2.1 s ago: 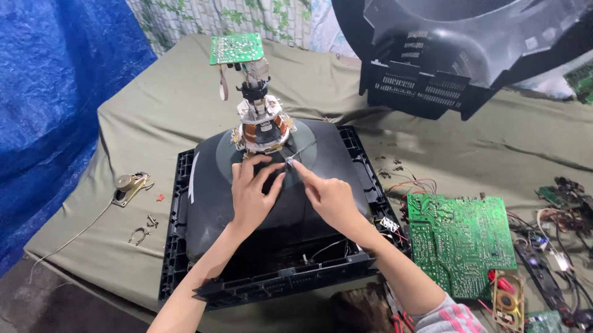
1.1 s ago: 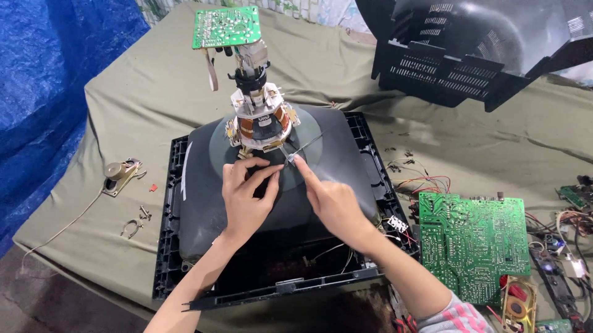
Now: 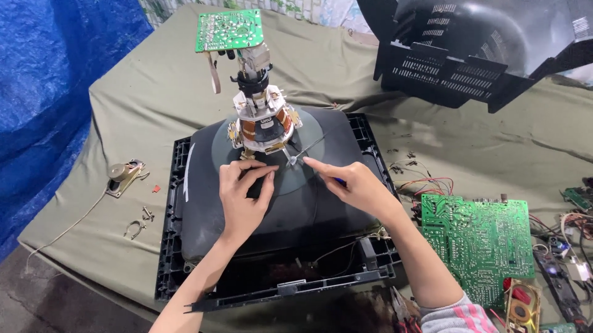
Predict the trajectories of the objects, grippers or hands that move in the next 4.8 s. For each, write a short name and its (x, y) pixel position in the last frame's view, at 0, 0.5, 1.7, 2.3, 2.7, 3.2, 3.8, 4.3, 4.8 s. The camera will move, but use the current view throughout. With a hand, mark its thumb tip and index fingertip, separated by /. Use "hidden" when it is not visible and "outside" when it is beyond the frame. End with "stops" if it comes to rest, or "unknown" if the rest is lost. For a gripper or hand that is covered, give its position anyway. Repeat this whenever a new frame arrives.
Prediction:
blue screwdriver: (337, 180) (336, 182) (325, 168) (334, 187) (335, 186) (331, 184) (311, 177) (324, 169) (323, 179)
right hand: (326, 179)/(307, 161) (326, 182)/(304, 164) (316, 173)/(303, 163) (322, 186)/(308, 168) (323, 186)/(310, 167) (320, 183)/(308, 164) (310, 184)/(301, 163) (316, 169)/(302, 161) (316, 183)/(298, 165)

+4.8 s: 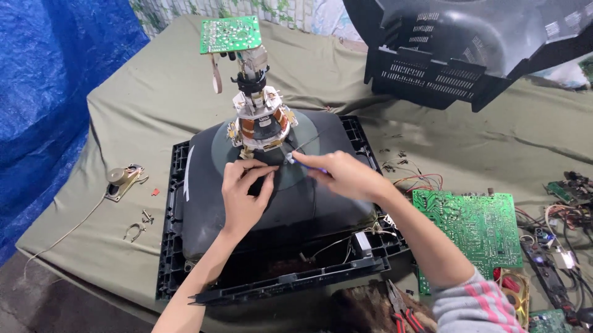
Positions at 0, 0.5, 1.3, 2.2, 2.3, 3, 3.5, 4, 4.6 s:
blue screwdriver: (319, 170) (327, 163) (330, 144) (320, 141) (316, 153) (294, 170) (298, 162) (316, 160) (296, 76)
left hand: (270, 169)/(275, 164) (276, 172)/(284, 165) (283, 170)/(277, 146) (268, 164)/(264, 149) (266, 165)/(263, 145) (263, 162)/(261, 146) (264, 161)/(262, 141) (243, 165)/(237, 142) (267, 89)/(237, 74)
right hand: (312, 175)/(295, 158) (317, 165)/(305, 147) (325, 149)/(315, 125) (314, 130)/(299, 126) (303, 138)/(292, 142) (276, 148)/(293, 159) (277, 142)/(294, 152) (299, 137)/(281, 144) (278, 58)/(265, 73)

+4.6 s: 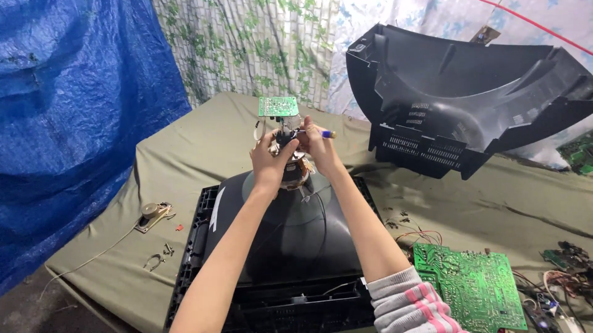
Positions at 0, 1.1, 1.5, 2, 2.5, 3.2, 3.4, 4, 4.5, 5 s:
blue screwdriver: (319, 133) (316, 142) (315, 136) (312, 133) (323, 144) (320, 142) (320, 147) (320, 150) (314, 158) (313, 155)
left hand: (300, 138)/(279, 128) (291, 141)/(277, 132) (284, 151)/(278, 129) (284, 161)/(277, 138) (288, 158)/(265, 129) (273, 142)/(269, 133) (278, 132)/(273, 131) (278, 131)/(268, 132) (282, 126)/(273, 130) (278, 133)/(268, 136)
right hand: (308, 120)/(296, 130) (300, 127)/(292, 138) (299, 125)/(293, 135) (291, 124)/(283, 128) (302, 125)/(291, 130) (300, 126)/(290, 131) (302, 130)/(303, 135) (303, 128)/(303, 135) (298, 133)/(300, 140) (300, 133)/(300, 138)

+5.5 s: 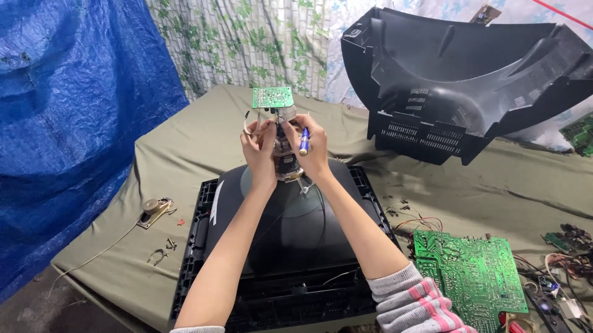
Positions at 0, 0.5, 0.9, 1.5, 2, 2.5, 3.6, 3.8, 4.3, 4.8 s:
blue screwdriver: (305, 141) (311, 140) (311, 144) (312, 144) (315, 145) (314, 147) (314, 167) (337, 216) (329, 278) (334, 281)
left hand: (273, 124)/(258, 123) (282, 133)/(276, 128) (293, 157)/(286, 138) (293, 161)/(282, 133) (299, 162)/(285, 137) (295, 159)/(277, 143) (286, 213)/(258, 173) (299, 303)/(287, 254) (302, 303)/(294, 297) (304, 299)/(291, 292)
right hand: (284, 123)/(286, 118) (290, 124)/(287, 119) (286, 134)/(290, 119) (287, 153)/(289, 125) (290, 148)/(291, 127) (292, 144)/(291, 128) (301, 175)/(302, 162) (316, 223)/(342, 219) (324, 280)/(317, 256) (314, 271)/(318, 259)

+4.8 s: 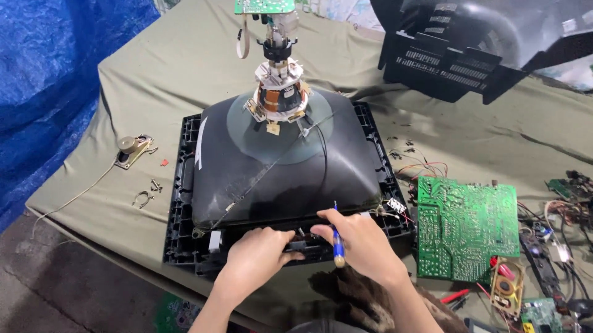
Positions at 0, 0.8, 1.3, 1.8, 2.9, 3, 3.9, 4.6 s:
blue screwdriver: (337, 242) (364, 207) (355, 200) (353, 198) (364, 220) (366, 221) outside outside
small brown circuit board with wires: hidden (291, 212) (295, 213) (301, 216) (327, 220) (329, 220) (361, 300) outside
left hand: (302, 258)/(288, 250) (263, 231)/(274, 235) (273, 243)/(288, 220) (292, 233)/(295, 228) (311, 237)/(320, 239) (312, 230)/(319, 235) (354, 292)/(371, 264) outside/(427, 329)
right hand: (315, 233)/(320, 218) (354, 192)/(338, 198) (347, 189)/(335, 195) (344, 190)/(334, 191) (355, 195)/(350, 206) (356, 197)/(354, 211) (431, 290)/(427, 281) outside

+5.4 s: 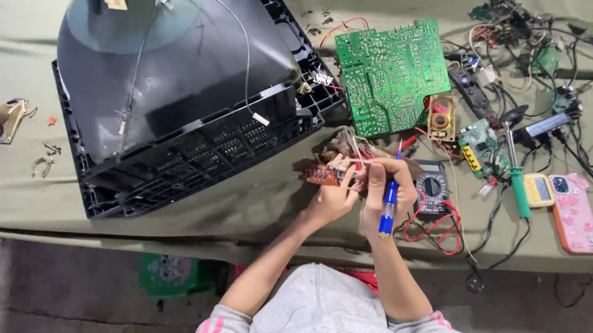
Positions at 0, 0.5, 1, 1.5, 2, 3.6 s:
blue screwdriver: (390, 197) (347, 182) (322, 122) (317, 94) (310, 95) (295, 143)
small brown circuit board with wires: (322, 175) (290, 168) (286, 168) hidden hidden hidden
left hand: (354, 187)/(354, 166) (222, 167)/(221, 157) (173, 172)/(128, 170) (173, 165)/(128, 165) (159, 171)/(124, 183) (230, 138)/(199, 142)
right hand: (384, 160)/(375, 165) (335, 157)/(331, 157) (309, 90)/(295, 90) (309, 64)/(292, 76) (302, 62)/(286, 74) (283, 139)/(297, 139)

